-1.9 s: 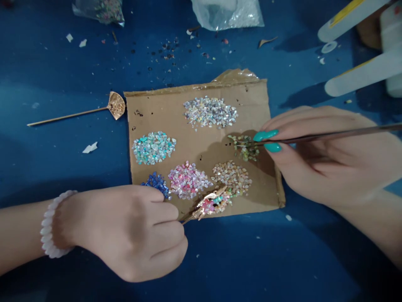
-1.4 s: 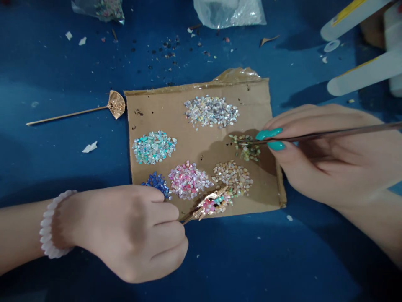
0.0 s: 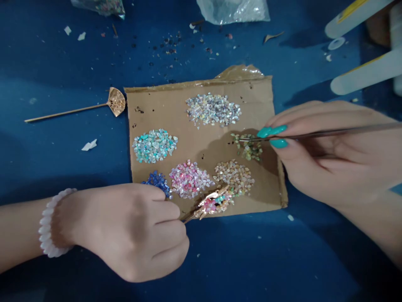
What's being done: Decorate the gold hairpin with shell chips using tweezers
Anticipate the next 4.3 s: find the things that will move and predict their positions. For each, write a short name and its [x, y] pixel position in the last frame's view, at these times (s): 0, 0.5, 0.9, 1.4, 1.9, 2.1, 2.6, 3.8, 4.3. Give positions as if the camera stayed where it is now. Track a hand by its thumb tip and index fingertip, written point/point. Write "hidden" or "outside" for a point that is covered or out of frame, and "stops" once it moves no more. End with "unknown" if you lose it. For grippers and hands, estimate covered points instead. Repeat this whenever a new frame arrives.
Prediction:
metal tweezers: [322, 133] [320, 199] [315, 219] [306, 204] [300, 201] [299, 201] [299, 203] [300, 140] [300, 148]
left hand: [175, 243]/[171, 240] [178, 243]/[166, 241] [178, 243]/[167, 241] [177, 245]/[169, 244] [179, 247]/[176, 242] [180, 247]/[179, 242] [178, 247]/[176, 242] [173, 246]/[172, 243] [173, 244]/[168, 242]
right hand: [267, 139]/[268, 139] [270, 189]/[266, 204] [279, 208]/[265, 218] [261, 195]/[254, 209] [256, 189]/[250, 200] [254, 188]/[252, 196] [257, 191]/[251, 201] [259, 145]/[262, 146] [261, 155]/[260, 152]

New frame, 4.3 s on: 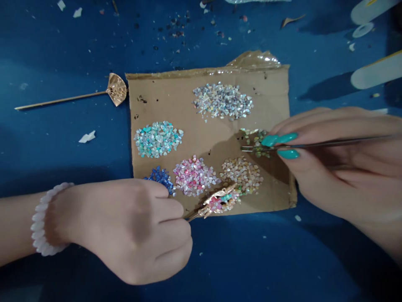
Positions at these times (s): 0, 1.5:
right hand: [272, 151]/[275, 148] [274, 149]/[294, 170]

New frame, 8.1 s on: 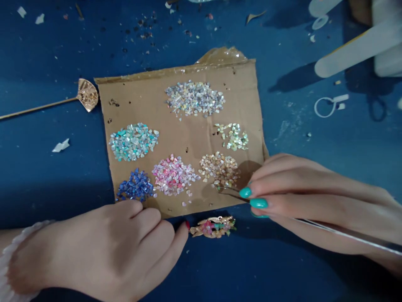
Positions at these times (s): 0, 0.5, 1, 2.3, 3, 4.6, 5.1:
metal tweezers: [309, 222] [308, 223] [308, 220] [307, 231] [305, 229] hidden [321, 234]
small green shell chip: [220, 190] [219, 192] [219, 192] [219, 192] [220, 199] hidden [225, 201]
left hand: [157, 254]/[186, 233] [158, 252]/[184, 232] [156, 252]/[184, 233] [158, 249]/[183, 231] [158, 252]/[185, 233] [160, 242]/[184, 230] [157, 240]/[184, 229]
right hand: [270, 207]/[254, 215] [259, 205]/[260, 220] [261, 200]/[260, 215] [265, 213]/[264, 222] [267, 216]/[256, 226] unknown

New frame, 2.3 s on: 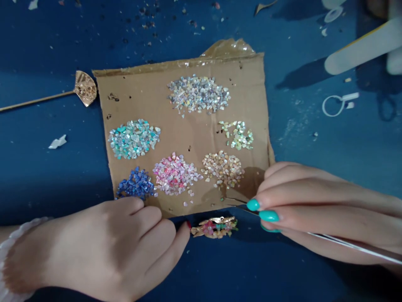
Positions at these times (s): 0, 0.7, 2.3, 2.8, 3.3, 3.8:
metal tweezers: [315, 235] [313, 233] hidden [329, 239] [343, 262] [332, 266]
small green shell chip: [222, 199] [222, 199] hidden [227, 201] [236, 218] [235, 221]
left hand: [157, 249]/[183, 230] [158, 253]/[186, 233] [160, 243]/[185, 230] [157, 240]/[185, 229] [157, 236]/[185, 225] [149, 240]/[187, 230]
right hand: [269, 215]/[269, 225] [271, 218]/[260, 228] unknown

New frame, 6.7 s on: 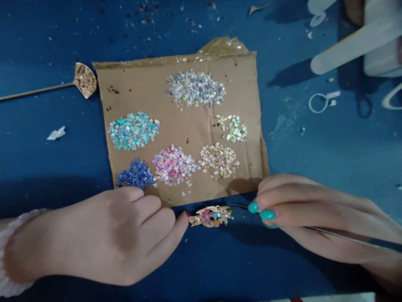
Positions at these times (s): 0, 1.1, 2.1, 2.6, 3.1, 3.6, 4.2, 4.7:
metal tweezers: hidden [321, 212] [312, 223] [323, 225] [329, 233] [334, 233] [331, 234] [331, 234]
left hand: [159, 229]/[184, 217] [163, 269]/[178, 243] [162, 280]/[176, 253] [157, 282]/[174, 259] [152, 266]/[174, 247] [147, 287]/[174, 254] [150, 284]/[175, 253] [145, 280]/[175, 258]

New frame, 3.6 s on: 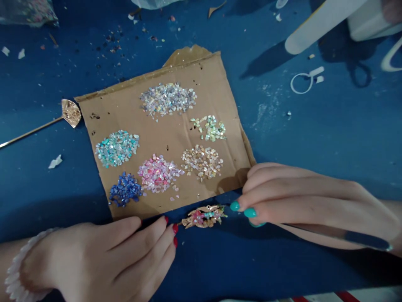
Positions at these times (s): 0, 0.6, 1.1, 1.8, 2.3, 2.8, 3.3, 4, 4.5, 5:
metal tweezers: [305, 226] [306, 227] [306, 228] [310, 221] [293, 229] [292, 204] [295, 213] [296, 209] stops
gold hairpin decorated with colorful chips: [201, 217] [201, 217] [201, 218] [200, 217] [201, 222] [198, 226] [199, 228] [199, 225] [201, 228] [202, 228]
left hand: [149, 290]/[172, 258] [150, 287]/[173, 257] [144, 284]/[173, 261] [153, 267]/[174, 252] [154, 243]/[166, 230] [150, 239]/[160, 236] [158, 246]/[169, 234] [158, 241]/[168, 235] [161, 246]/[168, 236] [161, 246]/[168, 236]
right hand: [273, 219]/[256, 228] [273, 225]/[254, 230] [274, 220]/[258, 225] [259, 215]/[258, 225] [255, 221]/[261, 236] [255, 209]/[264, 211] [259, 217]/[271, 218] [267, 215]/[276, 220] [269, 215]/[278, 220] [276, 218]/[278, 221]

